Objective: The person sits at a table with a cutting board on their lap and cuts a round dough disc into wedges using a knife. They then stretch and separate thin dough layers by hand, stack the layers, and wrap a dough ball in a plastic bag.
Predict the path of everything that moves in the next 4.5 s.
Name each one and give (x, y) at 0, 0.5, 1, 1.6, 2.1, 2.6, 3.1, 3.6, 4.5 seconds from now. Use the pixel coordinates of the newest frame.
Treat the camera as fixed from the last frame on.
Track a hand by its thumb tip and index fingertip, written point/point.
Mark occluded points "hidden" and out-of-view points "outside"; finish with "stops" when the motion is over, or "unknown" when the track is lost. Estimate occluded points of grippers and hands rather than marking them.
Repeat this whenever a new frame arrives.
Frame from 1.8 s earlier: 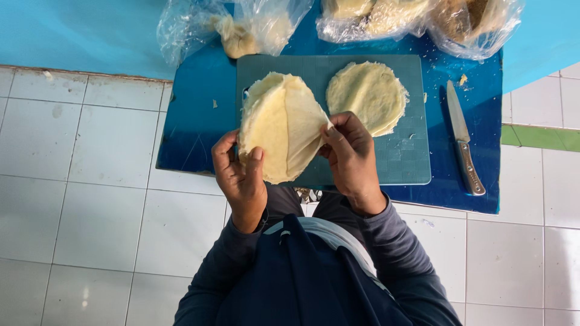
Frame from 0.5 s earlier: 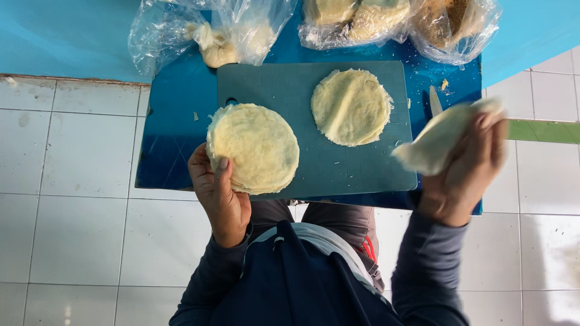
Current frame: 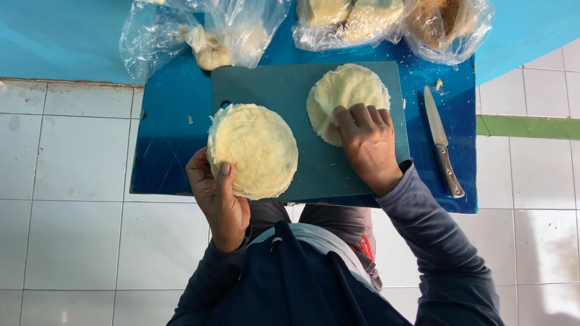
thick stack of round dough wrappers: (253, 151) (255, 150) (257, 143) (270, 144) (274, 149) (269, 150) (278, 151) (265, 157) (257, 175)
thin round dough sheet: (255, 151) (256, 149) (258, 143) (275, 145) (283, 150) (283, 156) (290, 162) (298, 163) (282, 178)
left hand: (224, 167)/(211, 152) (228, 165)/(214, 150) (233, 167)/(223, 139) (270, 182)/(254, 155) (270, 189)/(254, 162) (268, 191)/(242, 161) (284, 186)/(261, 175) (250, 186)/(227, 167) (256, 188)/(231, 174)
right hand: (340, 127)/(338, 114) (321, 139)/(324, 120) (288, 179)/(289, 154) (277, 192)/(286, 173) (288, 192)/(289, 185) (301, 179)/(298, 174) (297, 189)/(303, 167) (321, 165)/(320, 161) (264, 171)/(281, 158)

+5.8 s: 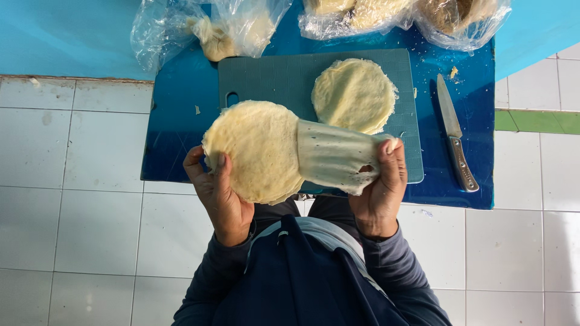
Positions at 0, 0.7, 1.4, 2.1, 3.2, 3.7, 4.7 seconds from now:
thick stack of round dough wrappers: (254, 152) (258, 146) (261, 144) (275, 139) (278, 139) (273, 143) (271, 156)
thin round dough sheet: (340, 157) (363, 89) (355, 96) stops
thin round dough sheet: (255, 151) (259, 146) (262, 143) (279, 138) (286, 140) (277, 144) (302, 158)
left hand: (222, 160)/(203, 148) (229, 158)/(213, 142) (216, 159)/(215, 134) (258, 169)/(251, 138) (278, 179)/(266, 145) (272, 177)/(249, 150) (271, 179)/(240, 155)
right hand: (390, 146)/(384, 146) (341, 111)/(343, 106) (324, 137)/(340, 110) (282, 182)/(288, 162) (291, 172)/(290, 169) (292, 173)/(292, 173) (316, 156)/(316, 147)

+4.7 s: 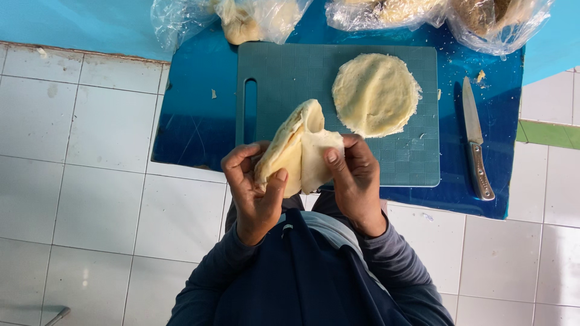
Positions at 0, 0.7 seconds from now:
thin round dough sheet: (317, 154) (331, 158)
left hand: (284, 173)/(255, 147) (264, 161)/(261, 141)
right hand: (332, 153)/(332, 144) (360, 137)/(352, 133)

